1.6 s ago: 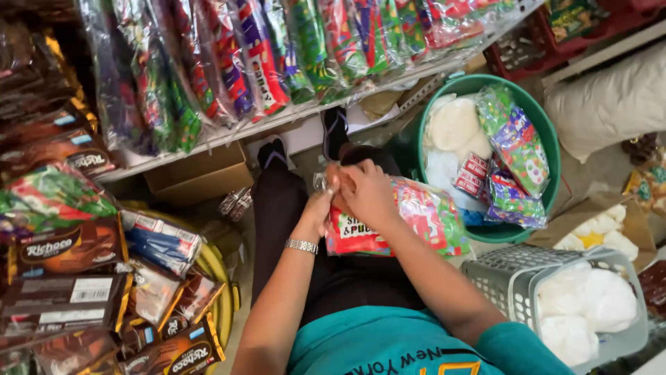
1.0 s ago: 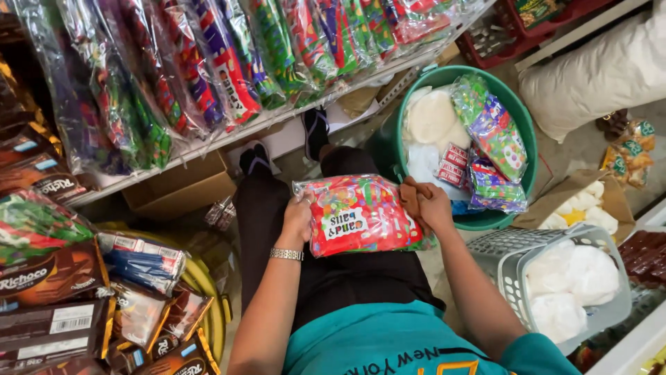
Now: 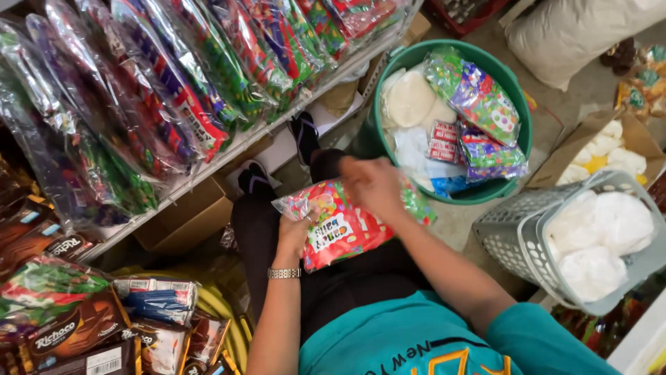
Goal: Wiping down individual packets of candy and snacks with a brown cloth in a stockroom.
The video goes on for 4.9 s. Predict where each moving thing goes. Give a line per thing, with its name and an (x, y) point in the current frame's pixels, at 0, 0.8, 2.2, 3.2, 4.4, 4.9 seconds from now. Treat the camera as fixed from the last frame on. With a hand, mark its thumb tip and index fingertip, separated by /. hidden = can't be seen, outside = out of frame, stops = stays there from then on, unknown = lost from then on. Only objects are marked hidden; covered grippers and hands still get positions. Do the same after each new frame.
brown cloth: (352, 175) (406, 196) (345, 182) (372, 223) (350, 187) (374, 216)
red and green candy balls packet: (356, 219) (347, 218) (342, 221) (305, 244) (310, 238) (304, 241)
left hand: (322, 212)/(308, 205) (325, 212)/(312, 205) (305, 227)/(291, 216) (367, 242)/(350, 206) (381, 241)/(338, 199) (377, 237)/(339, 193)
right hand: (352, 184)/(347, 168) (409, 200)/(409, 182) (348, 176)/(351, 165) (372, 224)/(372, 207) (346, 183)/(347, 172) (373, 206)/(367, 194)

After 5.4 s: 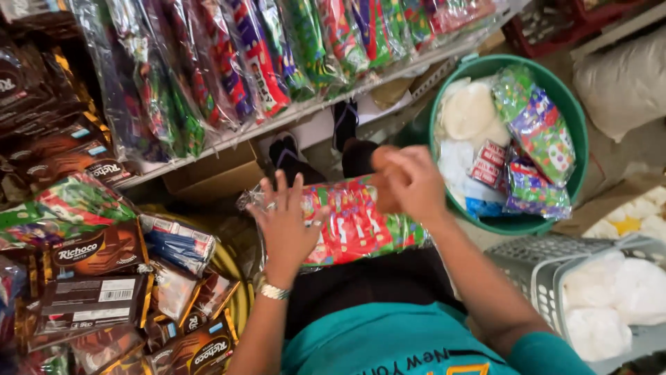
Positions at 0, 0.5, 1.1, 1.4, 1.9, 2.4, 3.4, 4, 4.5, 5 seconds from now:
brown cloth: (385, 179) (365, 229) (401, 183) (319, 212) (403, 199) (355, 255) (438, 227) (343, 212) (419, 188) (399, 210)
red and green candy balls packet: (341, 222) (338, 217) (342, 220) (339, 220) (343, 222) (346, 215) (342, 215) (360, 223) (361, 226) (362, 220)
left hand: (330, 210)/(299, 175) (328, 227)/(306, 195) (333, 235)/(308, 203) (324, 246)/(296, 206) (322, 229)/(298, 203) (321, 221)/(298, 194) (276, 248)/(287, 219) (317, 226)/(293, 215) (319, 230)/(299, 217) (290, 230)/(297, 218)
right hand: (389, 174)/(386, 158) (360, 230)/(348, 217) (416, 180)/(408, 176) (311, 207)/(313, 199) (406, 191)/(401, 185) (360, 268)/(338, 246) (434, 208)/(422, 199) (332, 222)/(330, 215) (412, 192)/(414, 179) (304, 234)/(290, 223)

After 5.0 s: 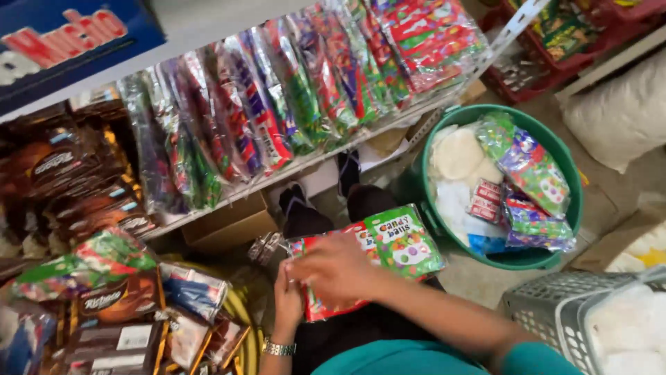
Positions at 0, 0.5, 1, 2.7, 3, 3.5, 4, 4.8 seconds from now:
brown cloth: (399, 249) (374, 278) (411, 235) (458, 167) (401, 108) (414, 125) (436, 165) (440, 266)
red and green candy balls packet: (364, 260) (359, 259) (354, 262) (439, 79) (405, 62) (441, 78) (439, 68) (401, 69)
left hand: (296, 274)/(302, 261) (299, 272)/(297, 265) (301, 273)/(299, 266) (299, 60)/(341, 44) (332, 73)/(335, 74) (381, 64)/(377, 63) (432, 27)/(412, 52) (368, 85)/(352, 64)
right hand: (306, 275)/(292, 265) (372, 270)/(356, 252) (408, 245)/(410, 218) (437, 161)/(451, 158) (407, 88)/(418, 96) (419, 87)/(418, 95) (442, 138)/(447, 134) (438, 251)/(449, 245)

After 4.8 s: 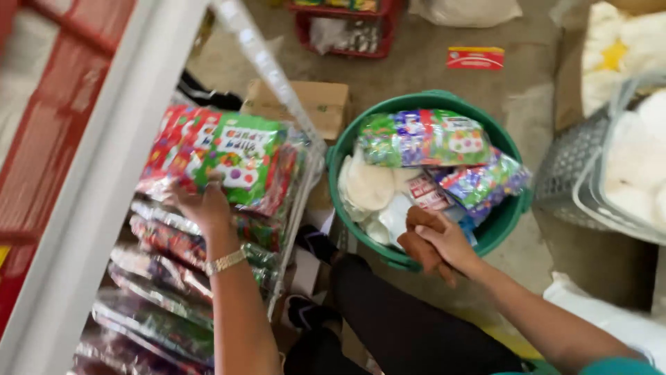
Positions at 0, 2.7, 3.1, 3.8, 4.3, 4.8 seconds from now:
brown cloth: (424, 242) hidden (420, 287) (349, 359) (382, 262) outside
red and green candy balls packet: (216, 154) (233, 122) (184, 145) stops
green and purple candy balls packet: (425, 138) hidden (363, 293) (380, 309) (361, 316) (357, 338)
left hand: (216, 178)/(184, 181) (186, 134)/(201, 160) (322, 348)/(278, 349) (372, 333)/(364, 316) (364, 321)/(346, 309) outside/(328, 352)

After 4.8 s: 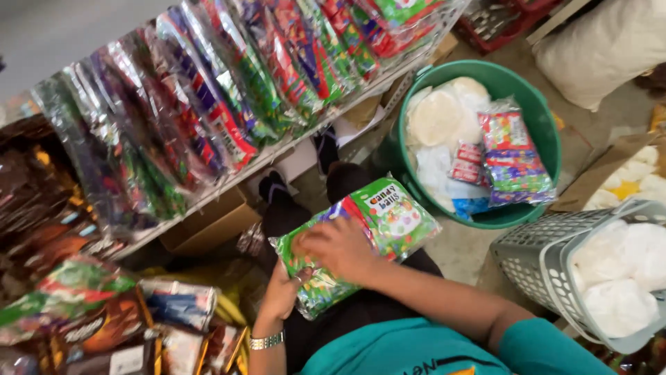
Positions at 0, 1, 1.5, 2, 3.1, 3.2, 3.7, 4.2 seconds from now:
brown cloth: (310, 248) (298, 266) (293, 275) (289, 232) (353, 271) (358, 268) (335, 232) (346, 185)
green and purple candy balls packet: (354, 242) (362, 228) (356, 224) (363, 229) (355, 238) stops
left hand: (308, 275)/(302, 245) (281, 237)/(311, 225) (272, 232)/(312, 225) (328, 252)/(321, 233) (331, 247)/(314, 228) (339, 249)/(323, 230) (328, 250)/(312, 229) (326, 244)/(321, 228)
right hand: (308, 251)/(298, 243) (287, 257)/(270, 250) (295, 275)/(277, 265) (285, 223)/(275, 210) (351, 269)/(354, 249) (359, 266)/(358, 249) (339, 228)/(340, 215) (348, 179)/(348, 167)

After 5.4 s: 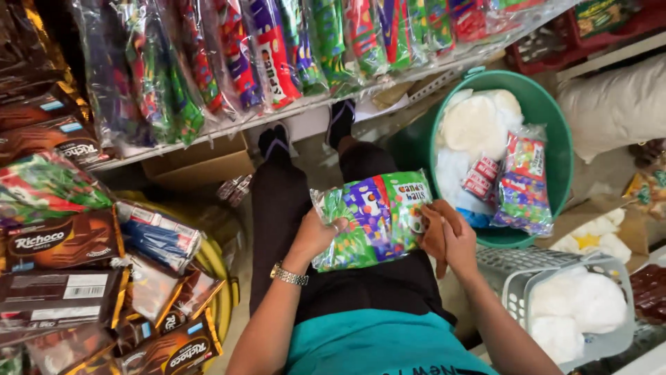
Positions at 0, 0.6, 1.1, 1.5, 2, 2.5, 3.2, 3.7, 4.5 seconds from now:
brown cloth: (436, 232) (445, 216) (376, 183) (392, 185) (373, 224) (431, 221) (402, 182) (346, 208) (270, 305)
green and purple candy balls packet: (373, 220) (379, 221) (372, 223) (372, 221) (385, 210) (376, 213) (370, 222) (342, 228) (335, 234)
left hand: (353, 220)/(342, 208) (357, 224)/(343, 210) (353, 227)/(343, 209) (356, 223)/(346, 207) (354, 219)/(346, 204) (357, 224)/(348, 209) (342, 229)/(323, 195) (305, 281)/(295, 277) (281, 307)/(274, 282)
right hand: (439, 213)/(437, 208) (442, 203)/(442, 201) (375, 181)/(379, 169) (386, 181)/(396, 175) (367, 238)/(380, 223) (429, 216)/(437, 217) (408, 155)/(409, 161) (346, 196)/(351, 187) (273, 304)/(273, 299)

